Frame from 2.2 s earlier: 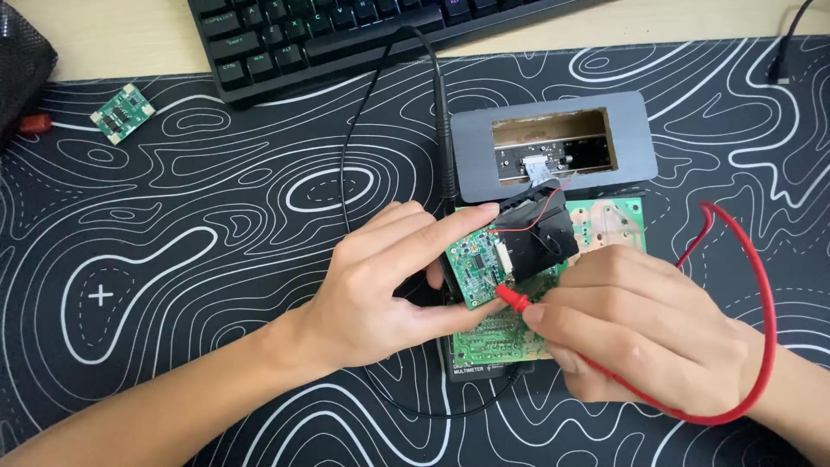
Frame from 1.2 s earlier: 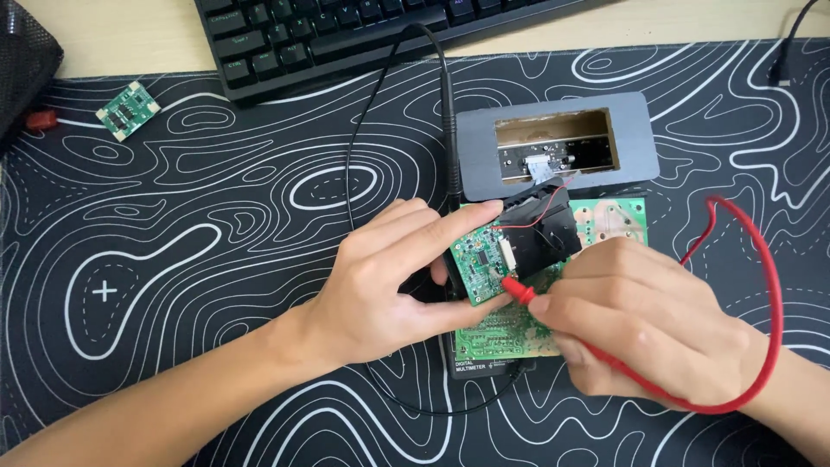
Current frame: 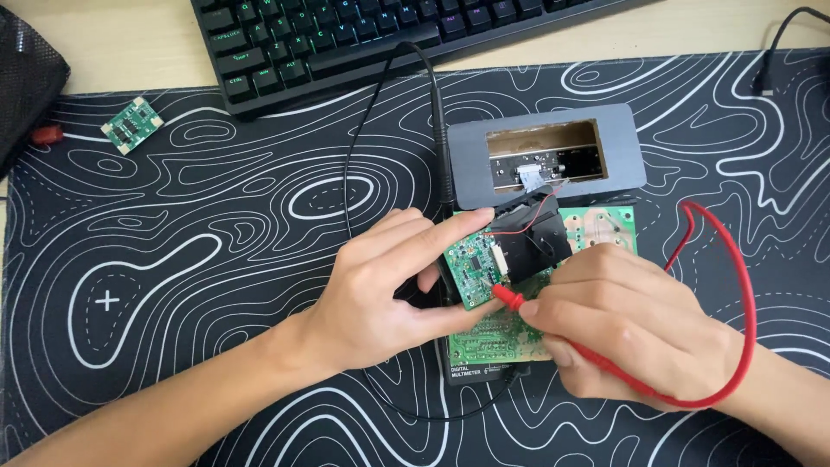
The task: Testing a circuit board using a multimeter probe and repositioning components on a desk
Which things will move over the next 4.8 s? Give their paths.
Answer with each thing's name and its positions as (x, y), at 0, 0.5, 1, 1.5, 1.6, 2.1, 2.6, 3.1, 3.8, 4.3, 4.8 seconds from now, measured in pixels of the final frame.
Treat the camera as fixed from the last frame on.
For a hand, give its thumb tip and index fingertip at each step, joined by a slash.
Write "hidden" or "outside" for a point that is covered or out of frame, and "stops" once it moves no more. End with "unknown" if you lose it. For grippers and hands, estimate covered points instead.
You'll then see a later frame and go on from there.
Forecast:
red multimeter probe: (560, 336) (565, 332) (567, 329) (566, 330) (567, 328) (569, 324) (566, 337) (567, 335) (569, 331) stops

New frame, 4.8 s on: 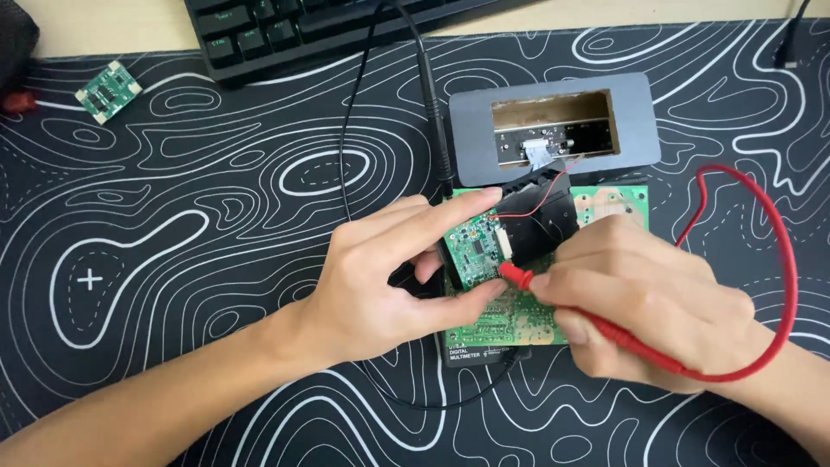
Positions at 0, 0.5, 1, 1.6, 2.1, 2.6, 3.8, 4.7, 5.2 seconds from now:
red multimeter probe: (578, 313) (578, 315) (573, 324) (782, 185) (688, 131) (671, 188) (635, 174) (636, 185) (647, 189)
black battery housing with small circuit board: (511, 231) (513, 231) (513, 230) (516, 230) (520, 205) (514, 204) (549, 236) (540, 235) (542, 240)
left hand: (500, 278)/(489, 194) (501, 275)/(491, 193) (499, 276)/(491, 193) (512, 288)/(496, 198) (490, 266)/(472, 157) (467, 220)/(445, 108) (479, 260)/(480, 236) (482, 237)/(500, 202) (475, 236)/(500, 211)
right hand: (568, 319)/(540, 283) (569, 319)/(537, 284) (566, 330)/(535, 291) (736, 195)/(675, 197) (614, 188)/(622, 121) (580, 266)/(613, 171) (567, 311)/(569, 169) (546, 308)/(571, 189) (547, 308)/(572, 199)

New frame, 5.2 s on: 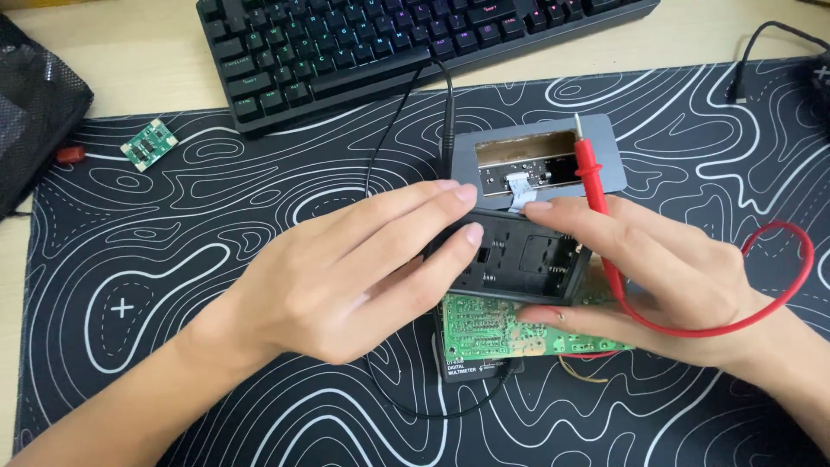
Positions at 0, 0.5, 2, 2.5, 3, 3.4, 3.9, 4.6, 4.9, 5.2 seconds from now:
red multimeter probe: (598, 210) (596, 212) (597, 214) (595, 213) (705, 170) (679, 166) (672, 175) (665, 182) (665, 185) (659, 160)
black battery housing with small circuit board: (510, 256) (510, 259) (510, 261) (530, 258) (501, 247) (495, 246) (503, 271) (548, 318) (550, 331) (509, 226)
left hand: (448, 251)/(469, 230) (439, 260)/(449, 237) (440, 264)/(452, 237) (482, 302)/(473, 248) (455, 269)/(461, 237) (449, 250)/(463, 240) (456, 249)/(480, 267) (502, 337)/(517, 330) (503, 351)/(525, 348) (463, 289)/(455, 230)
right hand: (526, 319)/(536, 220) (532, 324)/(540, 219) (533, 327)/(541, 219) (582, 280)/(538, 219) (588, 243)/(594, 204) (585, 227)/(596, 218) (598, 229)/(580, 222) (633, 272)/(627, 235) (620, 282)/(632, 242) (600, 237)/(612, 195)

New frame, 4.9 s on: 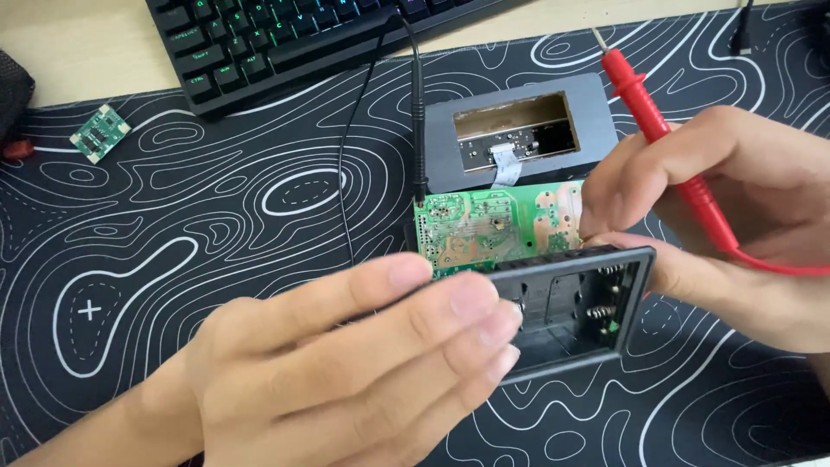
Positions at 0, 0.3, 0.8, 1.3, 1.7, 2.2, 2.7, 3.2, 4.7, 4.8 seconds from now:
red multimeter probe: (667, 148) (660, 119) (602, 153) (662, 32) (595, 67) (606, 67) (623, 224) (589, 271) (583, 276) (582, 275)
black battery housing with small circuit board: (538, 319) (491, 204) (508, 239) (558, 104) (515, 134) stops
left hand: (485, 346)/(508, 342) (441, 278)/(429, 212) (456, 281)/(472, 246) (440, 218)/(442, 175) (404, 212)/(366, 227) (433, 246)/(401, 293) (430, 248)/(411, 289) stops
right hand: (617, 260)/(630, 215) (594, 210)/(607, 162) (567, 280)/(538, 173) (571, 139)/(603, 51) (553, 172)/(540, 85) (550, 175)/(545, 91) (625, 245)/(561, 199) (570, 275)/(545, 263) stops

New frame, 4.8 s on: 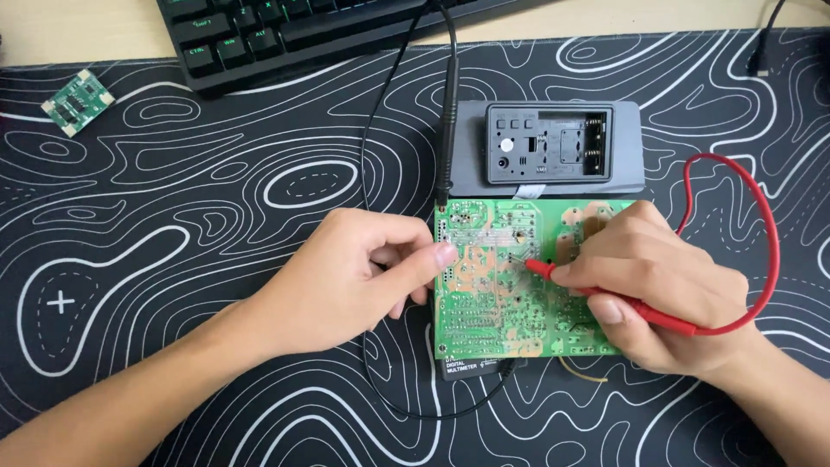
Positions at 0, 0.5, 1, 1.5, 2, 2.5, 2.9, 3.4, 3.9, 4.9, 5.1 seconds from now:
red multimeter probe: (610, 296) (607, 297) (607, 302) (606, 304) (623, 309) (631, 300) (628, 304) (628, 305) (627, 307) (619, 295) (614, 288)
left hand: (450, 254)/(427, 300) (460, 280)/(425, 315) (457, 273)/(428, 319) (453, 271)/(419, 315) (455, 274)/(414, 312) stops
right hand: (597, 296)/(565, 279) (596, 298)/(565, 278) (597, 303)/(565, 280) (597, 308)/(561, 285) (613, 304)/(585, 287) (622, 298)/(584, 283) (620, 297)/(583, 285) (616, 298)/(582, 286) (614, 302)/(585, 289) (611, 293)/(580, 276) (608, 284)/(576, 269)

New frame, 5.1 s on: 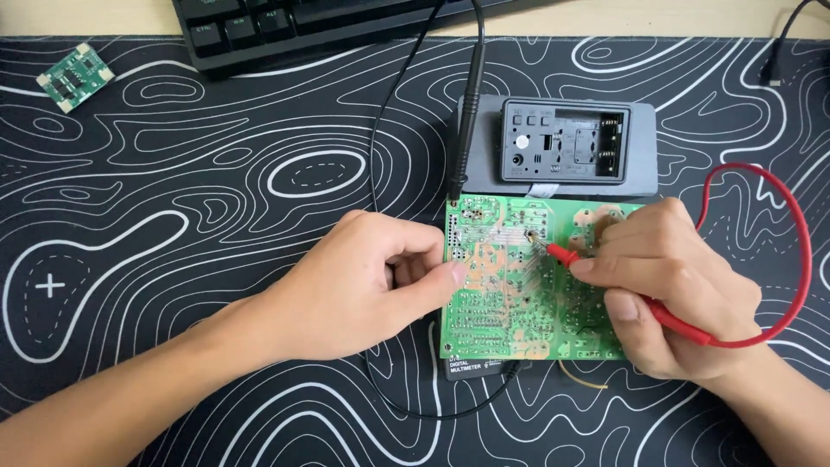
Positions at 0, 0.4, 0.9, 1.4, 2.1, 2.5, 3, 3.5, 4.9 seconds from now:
red multimeter probe: (626, 293) (629, 297) (627, 296) (625, 294) (623, 291) (683, 271) (734, 224) (727, 223) (696, 200)
right hand: (620, 289)/(587, 273) (620, 294)/(590, 276) (619, 294)/(586, 274) (617, 290)/(585, 271) (615, 287)/(585, 274) (677, 251)/(634, 255) (736, 192)/(674, 224) (728, 190)/(669, 230) (681, 165)/(649, 219)

